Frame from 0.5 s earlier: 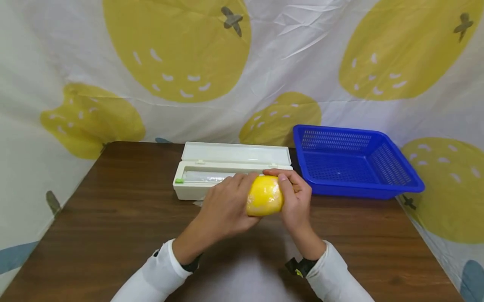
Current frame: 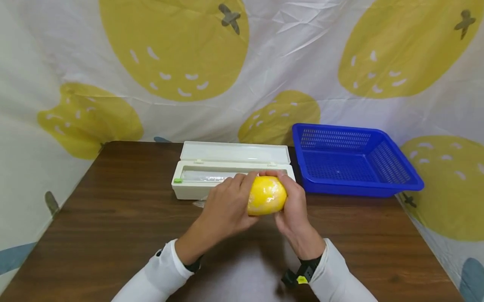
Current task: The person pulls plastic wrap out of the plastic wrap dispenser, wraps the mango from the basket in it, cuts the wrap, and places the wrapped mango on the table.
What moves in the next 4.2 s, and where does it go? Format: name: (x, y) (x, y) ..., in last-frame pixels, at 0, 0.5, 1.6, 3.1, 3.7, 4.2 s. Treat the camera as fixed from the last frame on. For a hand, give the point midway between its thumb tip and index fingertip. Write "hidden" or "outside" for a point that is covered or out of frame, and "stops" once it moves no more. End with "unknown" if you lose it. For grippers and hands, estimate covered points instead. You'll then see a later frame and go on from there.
yellow mango in plastic wrap: (257, 195) (249, 200) (256, 188) (253, 194) (248, 210) (248, 230)
left hand: (253, 190) (279, 189) (230, 164) (238, 192) (234, 206) (233, 222)

